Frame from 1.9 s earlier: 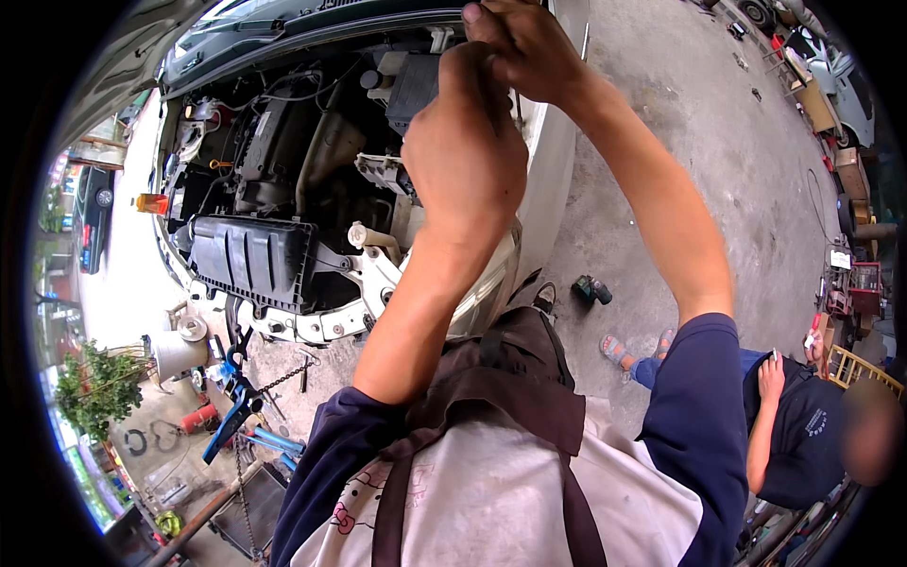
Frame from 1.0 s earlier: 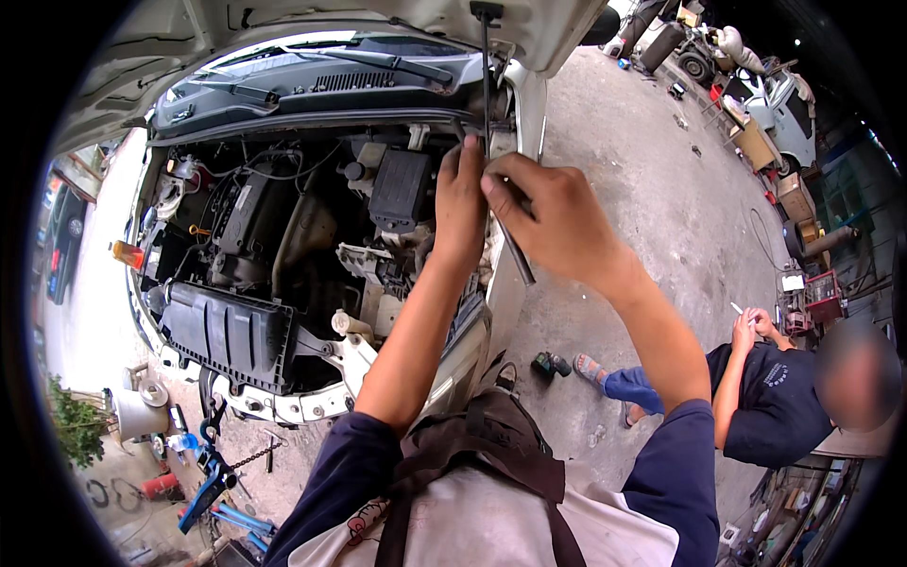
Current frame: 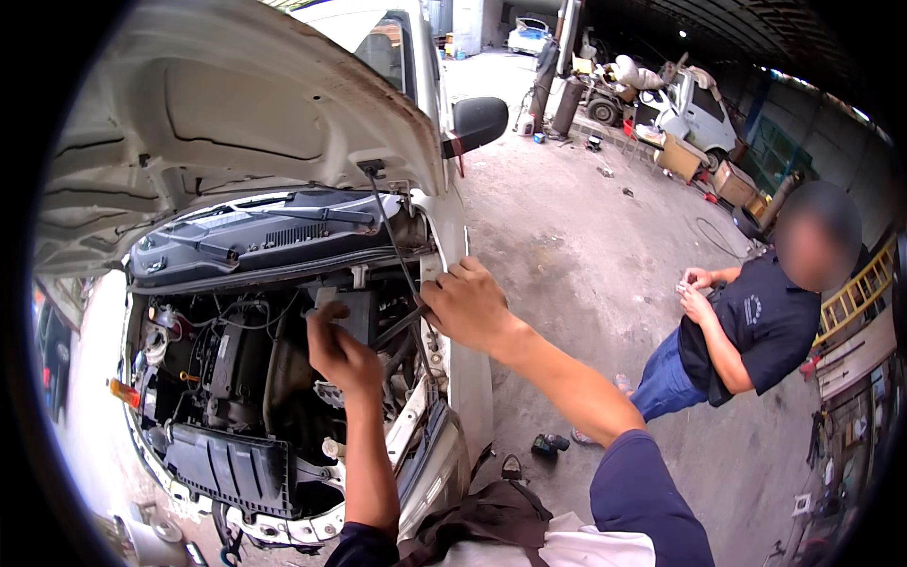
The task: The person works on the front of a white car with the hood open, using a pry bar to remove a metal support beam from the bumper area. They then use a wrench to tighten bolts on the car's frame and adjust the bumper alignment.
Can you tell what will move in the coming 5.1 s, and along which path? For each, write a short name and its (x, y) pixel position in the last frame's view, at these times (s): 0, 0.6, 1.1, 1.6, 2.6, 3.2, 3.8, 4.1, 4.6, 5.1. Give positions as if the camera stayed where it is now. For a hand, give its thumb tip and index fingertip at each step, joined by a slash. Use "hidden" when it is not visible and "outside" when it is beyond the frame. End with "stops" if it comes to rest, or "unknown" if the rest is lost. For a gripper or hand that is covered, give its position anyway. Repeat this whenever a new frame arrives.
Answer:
long metal T-handle socket wrench: (400, 327) (401, 323) (384, 315) (389, 308) (372, 303) (410, 329) (402, 307) (404, 304) (387, 286) (408, 286)
left hand: (337, 328)/(338, 306) (371, 274)/(391, 277) (396, 257)/(404, 282) (401, 311)/(390, 288) (311, 271)/(320, 265) (381, 268)/(395, 277) (409, 304)/(409, 297) (405, 269)/(411, 278) (370, 286)/(378, 276) (420, 310)/(405, 291)
right hand: (422, 300)/(434, 297) (412, 347)/(421, 351) (377, 311)/(379, 322) (380, 330)/(384, 307) (411, 326)/(415, 304) (408, 320)/(415, 329) (392, 304)/(393, 319) (396, 308)/(395, 316) (385, 303)/(386, 305) (407, 300)/(420, 275)

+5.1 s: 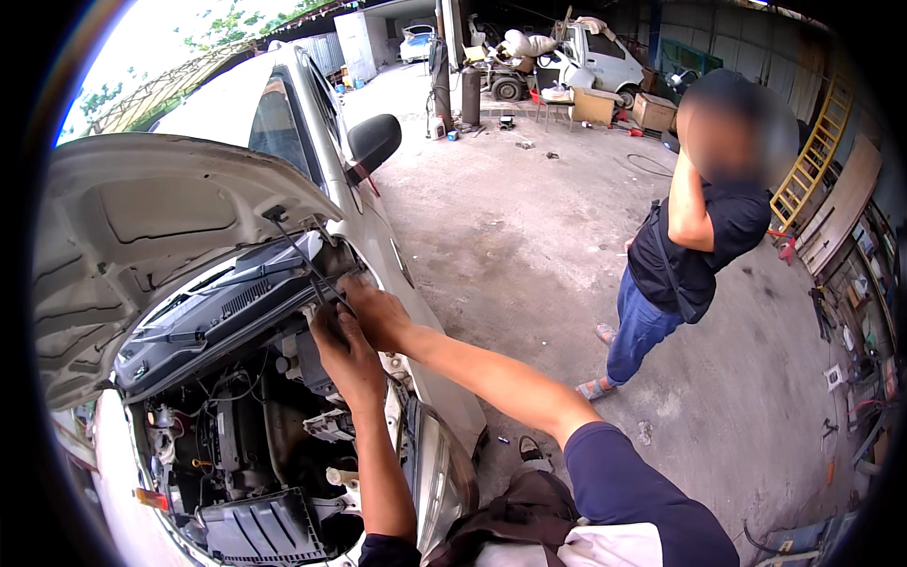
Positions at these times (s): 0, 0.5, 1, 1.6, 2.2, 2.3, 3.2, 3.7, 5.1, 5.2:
long metal T-handle socket wrench: (335, 301) (336, 326) (337, 318) (340, 320) stops
left hand: (344, 314)/(330, 304) (348, 329)/(330, 309) (362, 325)/(362, 314) (365, 325)/(362, 313) stops
right hand: (341, 314)/(346, 289) (330, 320)/(334, 317) (309, 318)/(326, 313) stops

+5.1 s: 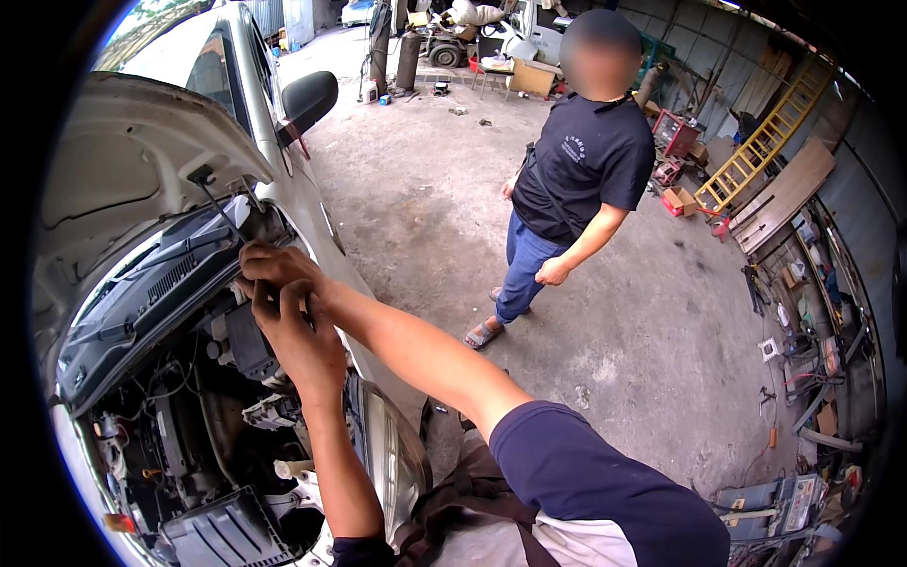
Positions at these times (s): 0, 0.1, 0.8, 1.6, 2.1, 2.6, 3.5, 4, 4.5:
long metal T-handle socket wrench: (281, 296) (279, 297) (267, 312) (267, 320) (251, 316) (258, 308) (255, 294) (257, 266) (252, 302)
left hand: (310, 299)/(303, 282) (309, 299)/(302, 282) (281, 310)/(247, 298) (236, 337)/(227, 320) (221, 339)/(221, 313) (238, 335)/(241, 311) (225, 340)/(227, 321) (231, 336)/(233, 317) (233, 333)/(236, 316)
right hand: (243, 289)/(261, 281) (243, 289)/(261, 281) (236, 304)/(240, 299) (265, 295)/(267, 281) (275, 294)/(273, 285) outside outside outside outside

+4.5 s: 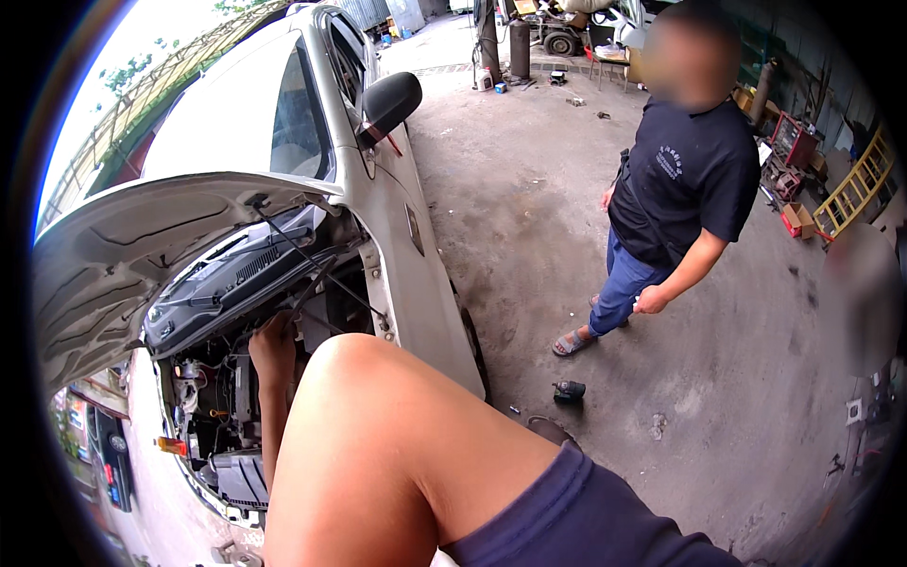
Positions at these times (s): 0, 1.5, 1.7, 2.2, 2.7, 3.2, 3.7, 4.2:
left hand: (283, 330)/(286, 317) (279, 302)/(290, 308) (275, 309)/(286, 314) (273, 316)/(286, 322) stops
right hand: outside (295, 289)/(330, 288) (291, 292)/(323, 288) (291, 297)/(324, 292) stops

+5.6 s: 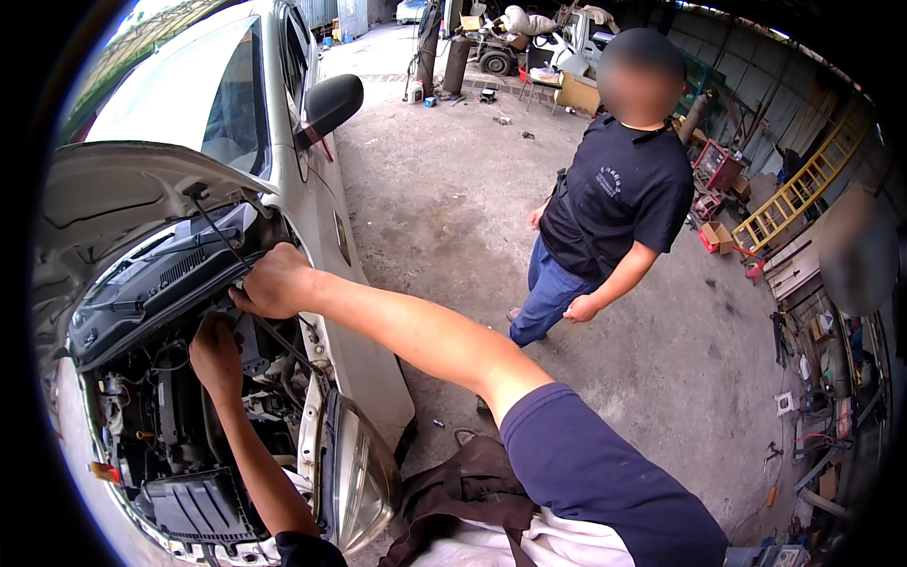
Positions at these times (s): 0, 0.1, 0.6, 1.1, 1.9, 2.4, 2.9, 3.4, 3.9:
long metal T-handle socket wrench: (258, 320) (259, 319) (258, 318) (258, 312) (258, 318) (258, 311) (267, 314) (249, 315) (257, 341)
left hand: (216, 319)/(228, 325) (217, 319)/(228, 324) (216, 318)/(229, 325) (218, 313)/(229, 317) (218, 314)/(223, 317) (234, 263)/(236, 268) (215, 281)/(213, 272) (269, 319)/(240, 310) (225, 355)/(214, 351)
right hand: (238, 297)/(269, 298) (238, 296)/(269, 297) (235, 294)/(272, 298) (238, 293)/(270, 294) (265, 321)/(272, 326) (240, 325)/(245, 330) (250, 321)/(268, 333) (246, 301)/(227, 289) (227, 340)/(239, 320)

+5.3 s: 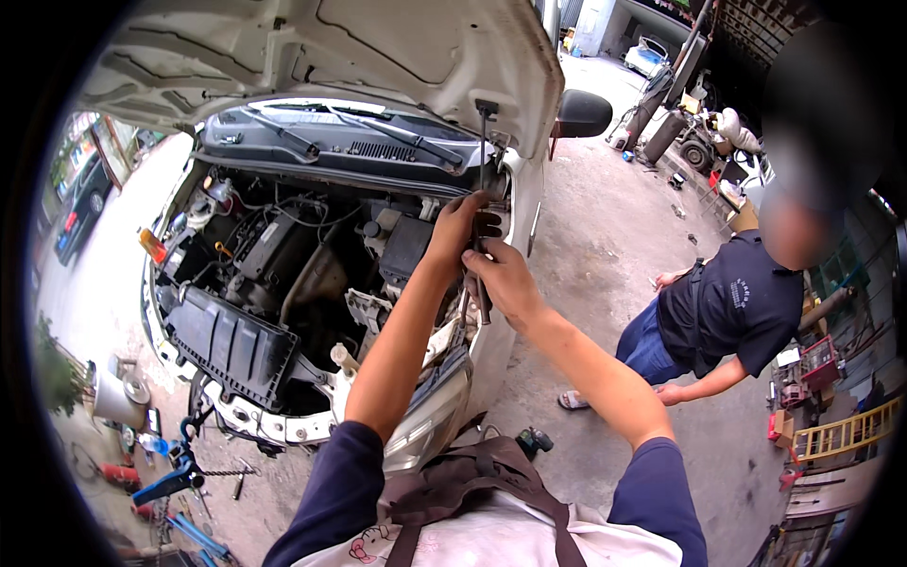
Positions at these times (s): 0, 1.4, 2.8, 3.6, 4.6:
long metal T-handle socket wrench: (478, 269) (439, 254) (475, 237) (467, 263) (461, 266)
left hand: (481, 196)/(488, 203) (390, 197)/(400, 200) (458, 332)/(459, 320) (457, 327)/(459, 315) (391, 286)/(401, 266)
right hand: (470, 251)/(469, 264) (477, 277)/(476, 260) (472, 237)/(463, 248) (462, 267)/(463, 280) (471, 269)/(471, 258)

